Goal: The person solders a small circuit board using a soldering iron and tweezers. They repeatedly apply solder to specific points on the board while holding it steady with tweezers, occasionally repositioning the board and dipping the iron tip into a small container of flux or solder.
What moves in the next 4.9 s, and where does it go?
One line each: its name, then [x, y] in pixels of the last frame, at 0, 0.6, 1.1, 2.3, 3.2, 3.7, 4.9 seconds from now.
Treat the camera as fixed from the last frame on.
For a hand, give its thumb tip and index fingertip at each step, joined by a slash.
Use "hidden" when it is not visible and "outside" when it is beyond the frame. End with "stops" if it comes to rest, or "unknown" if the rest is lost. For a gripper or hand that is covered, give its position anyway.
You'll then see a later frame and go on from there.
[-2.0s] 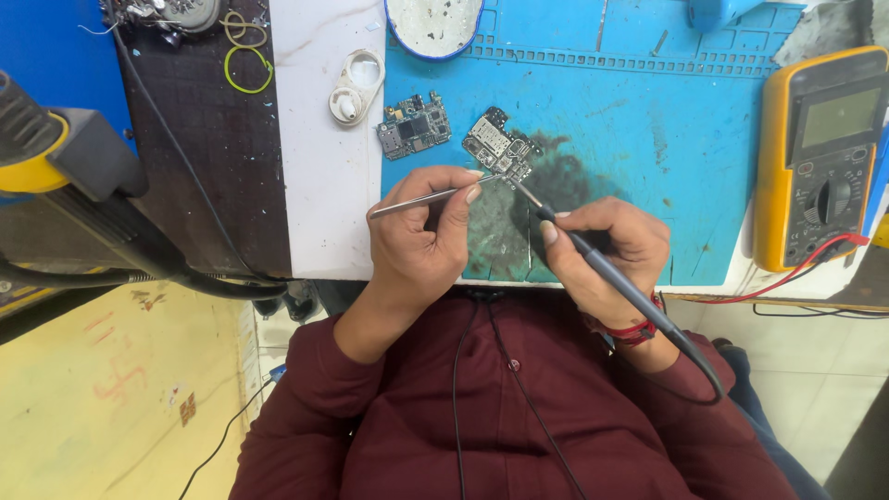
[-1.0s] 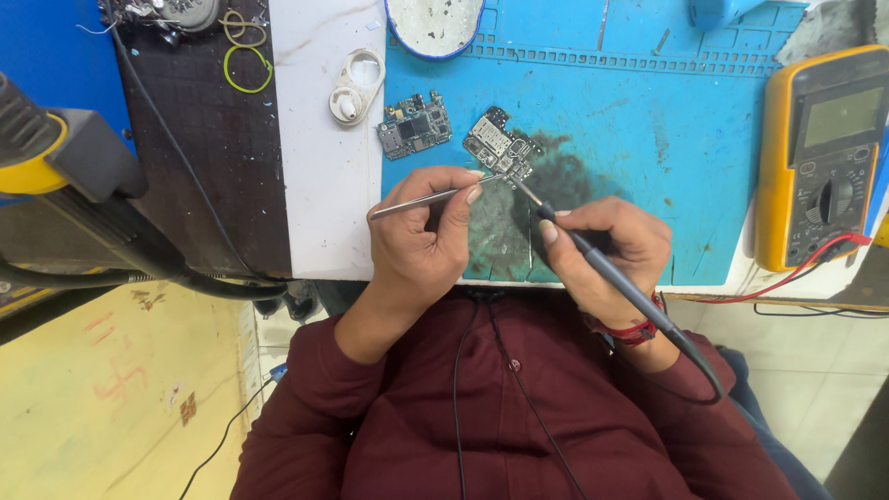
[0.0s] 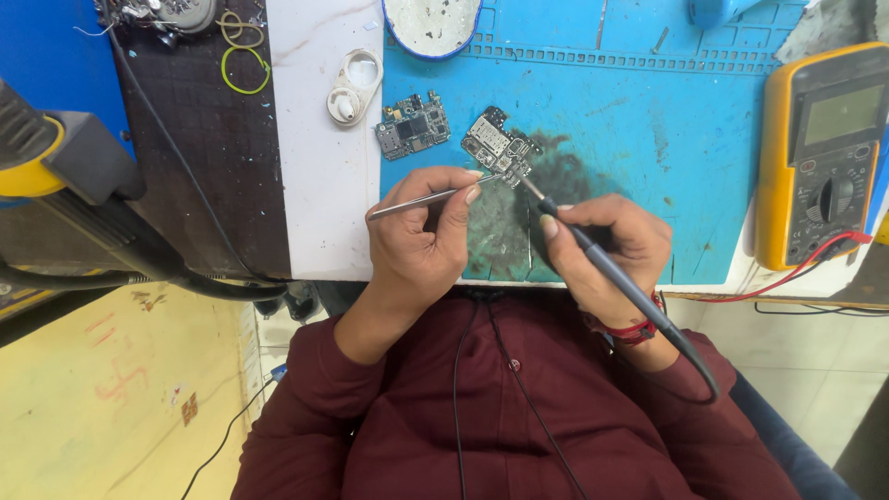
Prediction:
grey soldering iron: [594, 253] [603, 256] [607, 255] [561, 229] [553, 220] [549, 219] [589, 272]
metal tweezers: [432, 197] [439, 203] [444, 202] [423, 213] [433, 213] [429, 212] [422, 202]
black circuit board with silver shield: [500, 146] [500, 146] [500, 146] [517, 183] [516, 177] [513, 176] [508, 174]
left hand: [471, 185]/[468, 174] [478, 192]/[476, 182] [483, 190]/[481, 182] [460, 206]/[450, 194] [468, 203]/[463, 202] [464, 198]/[459, 198] [459, 191]/[451, 191]
right hand: [555, 218]/[567, 215] [563, 223]/[577, 219] [567, 222]/[581, 219] [526, 222]/[540, 173] [518, 211]/[535, 164] [515, 211]/[531, 161] [535, 236]/[547, 233]

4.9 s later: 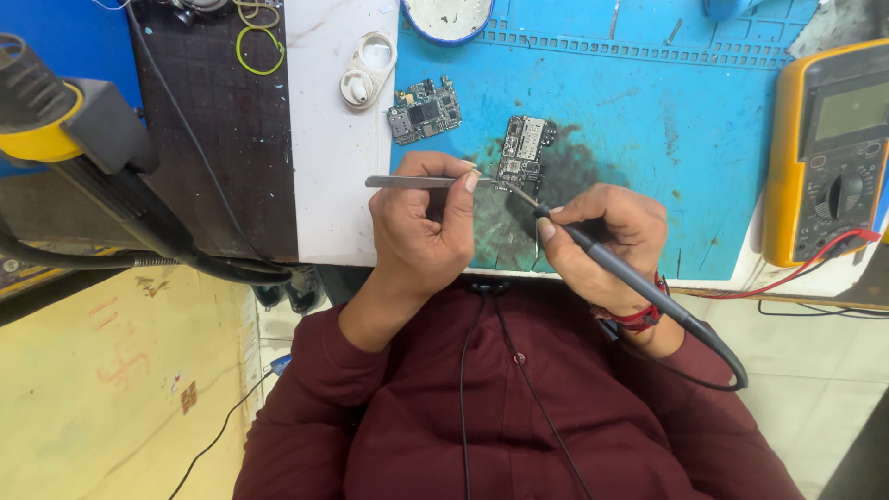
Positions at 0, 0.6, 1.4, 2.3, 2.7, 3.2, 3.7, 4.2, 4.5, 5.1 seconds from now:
grey soldering iron: [604, 258] [605, 259] [605, 258] [605, 259] [606, 257] [609, 242] [555, 217] [579, 225] [619, 250] [598, 246]
black circuit board with silver shield: [524, 151] [524, 151] [524, 151] [524, 151] [524, 151] [524, 151] [524, 168] [522, 183] stops
left hand: [471, 172]/[463, 172] [469, 173]/[462, 173] [469, 173]/[462, 173] [467, 173]/[459, 173] [467, 174]/[459, 174] [466, 171]/[459, 171] [467, 167]/[459, 168] [458, 167]/[450, 164] stops
right hand: [548, 221]/[560, 218] [548, 224]/[559, 220] [546, 222]/[560, 219] [547, 223]/[561, 220] [552, 222]/[563, 221] [566, 194]/[568, 177] [523, 197]/[532, 155] [542, 209]/[578, 163] [557, 210]/[572, 204] [540, 207]/[552, 201]

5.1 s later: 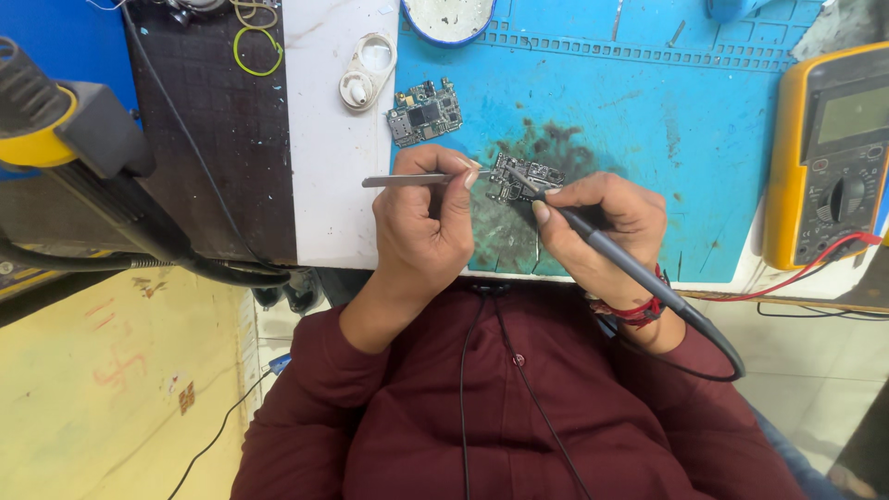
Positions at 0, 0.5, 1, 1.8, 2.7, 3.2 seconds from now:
metal tweezers: [429, 179] [430, 181] [430, 183] [430, 183] [430, 179] [399, 176]
left hand: [467, 171]/[455, 163] [468, 171]/[456, 166] [468, 174]/[456, 166] [468, 174]/[456, 166] [468, 172]/[453, 164] [443, 170]/[424, 143]

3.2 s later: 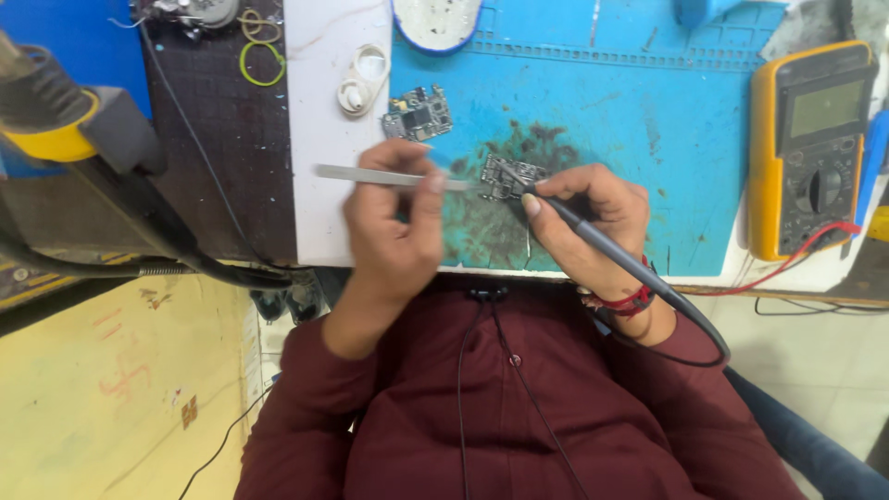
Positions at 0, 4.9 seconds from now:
grey soldering iron: [596, 237] [577, 237]
metal tweezers: [396, 179] [399, 141]
left hand: [438, 173]/[419, 148] [507, 16]/outside

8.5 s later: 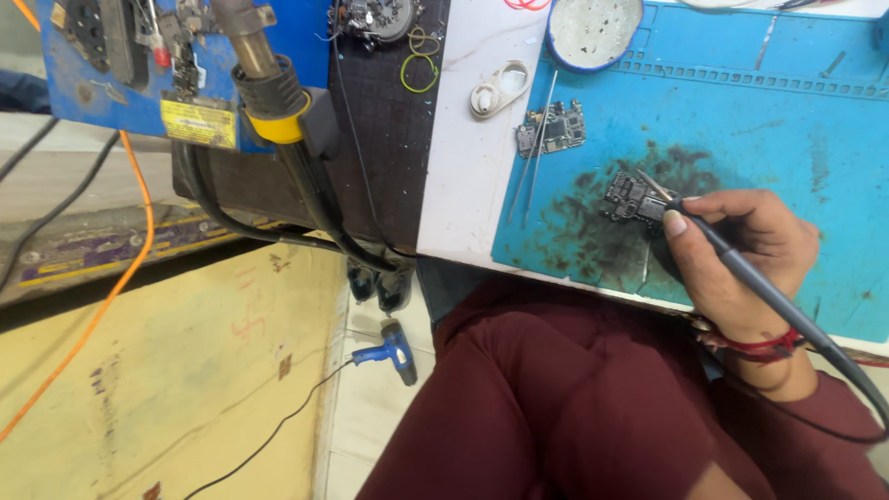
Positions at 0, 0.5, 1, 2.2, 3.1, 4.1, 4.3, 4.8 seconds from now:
grey soldering iron: [738, 267] [730, 261] [741, 269] [732, 281] [675, 251] [693, 265] stops
metal tweezers: [538, 146] [538, 146] [538, 146] [538, 146] [529, 149] [549, 190] [557, 193] [545, 187]
black circuit board with silver shield: [639, 203] [639, 203] [639, 203] [644, 206] [632, 203] [633, 214] [629, 221] [625, 222]
right hand: [676, 212]/[694, 208] [679, 212]/[692, 211] [672, 218]/[691, 214] [668, 237]/[683, 236] [634, 224]/[663, 175] [666, 216]/[684, 195] [662, 224]/[680, 200] [660, 223]/[673, 204]

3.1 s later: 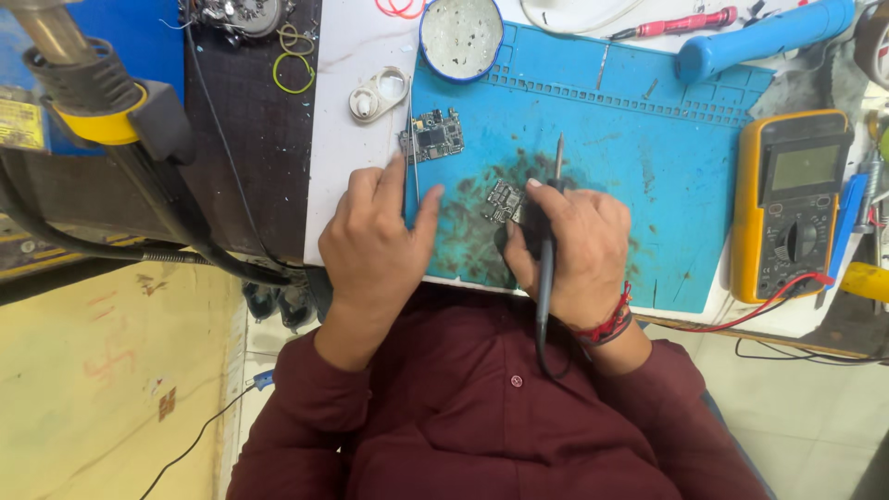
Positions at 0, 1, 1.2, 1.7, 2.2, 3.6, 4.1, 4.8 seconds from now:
grey soldering iron: [547, 250] [563, 261] [567, 262] [567, 264] [569, 258] [496, 252] [528, 254] [590, 241]
metal tweezers: [411, 156] [431, 196] [439, 199] [429, 193] [429, 196] [349, 194] [390, 192] [452, 162]
black circuit board with silver shield: [510, 207] [512, 217] [509, 224] [506, 225] [507, 216] [453, 220] [488, 193] [495, 208]
left hand: [434, 189]/[400, 155] [464, 199]/[462, 185] [470, 200]/[466, 189] [462, 196]/[455, 192] [464, 197]/[457, 184] [362, 191]/[351, 179] [416, 189]/[400, 174] [471, 171]/[465, 151]
right hand: [515, 227]/[533, 182] [539, 218]/[551, 199] [537, 226]/[549, 203] [535, 225]/[543, 208] [534, 225]/[539, 203] [478, 244]/[469, 209] [485, 233]/[509, 204] [566, 222]/[598, 183]

